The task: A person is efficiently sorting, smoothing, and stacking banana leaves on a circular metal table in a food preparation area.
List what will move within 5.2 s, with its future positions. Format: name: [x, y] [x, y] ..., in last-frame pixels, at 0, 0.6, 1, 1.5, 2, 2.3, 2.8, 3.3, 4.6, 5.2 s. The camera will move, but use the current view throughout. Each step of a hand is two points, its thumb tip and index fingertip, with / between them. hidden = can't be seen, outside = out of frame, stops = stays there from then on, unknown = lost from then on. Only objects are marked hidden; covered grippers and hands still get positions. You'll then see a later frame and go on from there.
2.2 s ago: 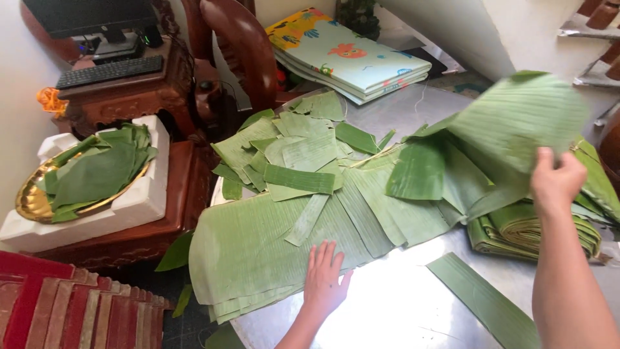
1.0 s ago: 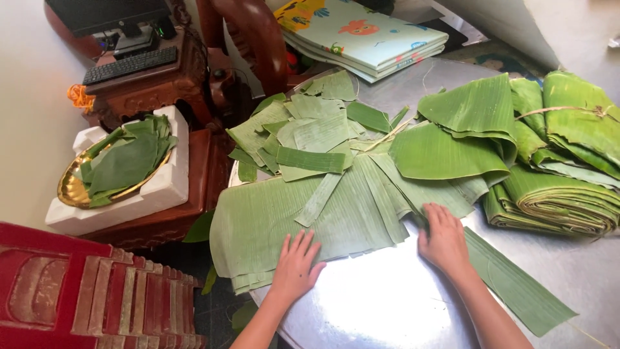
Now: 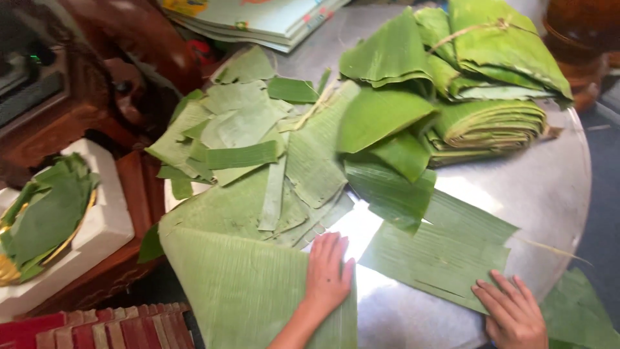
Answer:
large pale banana leaf sheet: [257, 286] [259, 303] [251, 302] [253, 304] [253, 304] [253, 304] [269, 312] [265, 315] [261, 305] [264, 305]
rectangular banana leaf piece: [436, 262] [424, 269] [437, 271] [439, 279] [437, 284] [445, 288] [435, 283] [435, 281] [467, 308] [566, 310]
tapered pale banana leaf piece: [389, 189] [381, 182] [407, 127] stops
torn narrow banana leaf strips: hidden hidden hidden hidden hidden hidden hidden hidden [360, 308] [372, 278]
left hand: [349, 260]/[345, 243] [360, 295]/[364, 292] [367, 295]/[356, 297] [377, 221]/[378, 218] [383, 217]/[372, 214] [382, 215]/[373, 214] [348, 278]/[347, 283] [347, 278]/[344, 283] [360, 236]/[350, 224] [358, 252]/[362, 258]
right hand: [495, 306]/[475, 289] [419, 188]/[425, 163] [380, 257]/[381, 231] [384, 245]/[398, 233] [404, 238]/[416, 248] [419, 241]/[428, 233] [376, 254]/[400, 230] [368, 252]/[386, 223] [488, 293]/[495, 281] outside

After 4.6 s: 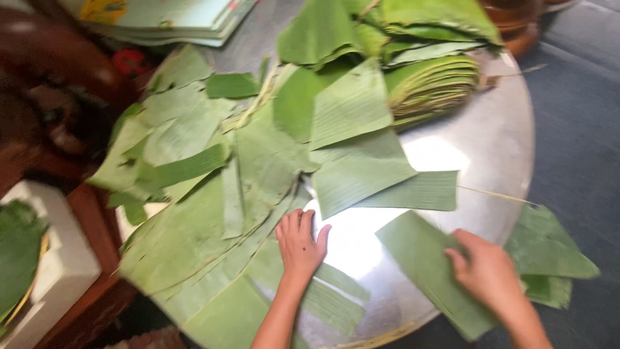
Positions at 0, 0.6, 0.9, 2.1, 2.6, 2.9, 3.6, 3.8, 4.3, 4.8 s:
large pale banana leaf sheet: [232, 318] [236, 317] [240, 328] [233, 341] [229, 338] [212, 320] stops
rectangular banana leaf piece: [436, 271] [526, 253] [526, 253] [526, 253] [526, 253] [526, 253] hidden hidden hidden hidden
square banana leaf piece: [360, 174] [360, 174] [383, 205] [395, 229] stops
tapered pale banana leaf piece: [349, 107] [349, 107] [349, 107] [349, 107] [349, 107] [349, 107] [352, 179] [351, 181] [351, 182] [259, 152]
torn narrow banana leaf strips: [334, 296] [341, 264] [345, 302] [295, 263] [294, 288] [271, 279] [271, 287] stops
left hand: [323, 225]/[310, 215] [322, 241]/[326, 247] [333, 274]/[338, 282] [263, 252]/[266, 264] [226, 245]/[233, 255] [203, 245]/[206, 254] [206, 244]/[210, 252] stops
right hand: [453, 253]/[458, 240] [587, 238]/[609, 225] [376, 222]/[369, 206] [327, 218]/[320, 190] [330, 219]/[323, 192] [333, 212]/[325, 191] [350, 154]/[345, 150] [362, 163]/[348, 140] [361, 182]/[371, 152] [260, 130]/[257, 119]

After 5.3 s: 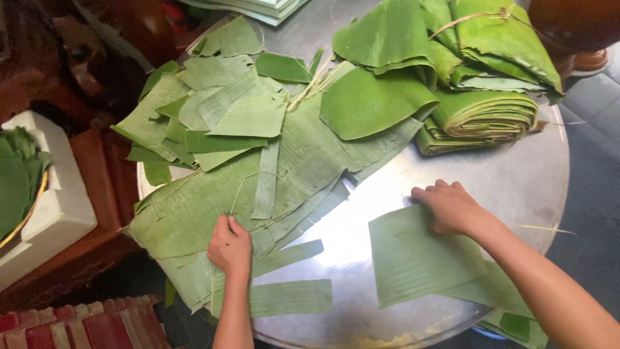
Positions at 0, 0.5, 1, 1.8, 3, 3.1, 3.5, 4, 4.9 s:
large pale banana leaf sheet: [218, 301] [228, 318] [240, 339] outside [327, 302] [322, 299] [322, 299] [322, 299] [364, 262]
square banana leaf piece: [421, 254] [503, 240] [399, 215] [198, 93] stops
torn narrow banana leaf strips: [288, 283] [275, 283] [277, 316] outside [433, 226] [431, 219] [493, 185] [364, 175] [240, 123]
left hand: [231, 222]/[232, 230] [220, 218]/[222, 231] [195, 274]/[205, 287] [253, 255]/[251, 274] [399, 260]/[387, 226] [404, 263]/[393, 227] [403, 266]/[397, 231] [403, 269]/[396, 233] [256, 328]/[248, 312]
right hand: [435, 225]/[411, 204] [561, 251]/[551, 236] [409, 197]/[402, 202] [228, 338]/[217, 297] [416, 212]/[417, 217] [417, 208]/[414, 208] [464, 185]/[460, 189] [350, 137]/[356, 140] [405, 165]/[405, 156]

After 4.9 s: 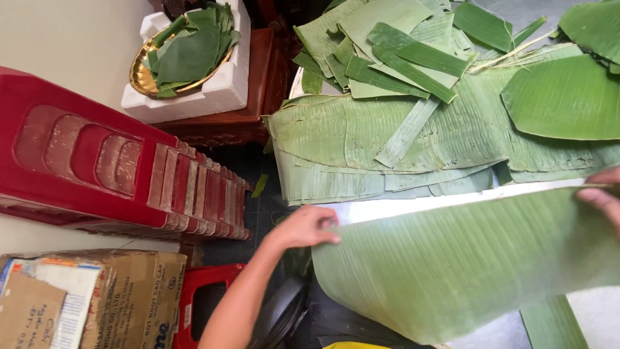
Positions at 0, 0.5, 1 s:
large pale banana leaf sheet: [455, 257] [448, 222] [581, 291]
left hand: [339, 242]/[335, 227] [264, 203]/[263, 207] [422, 306]/[431, 300]

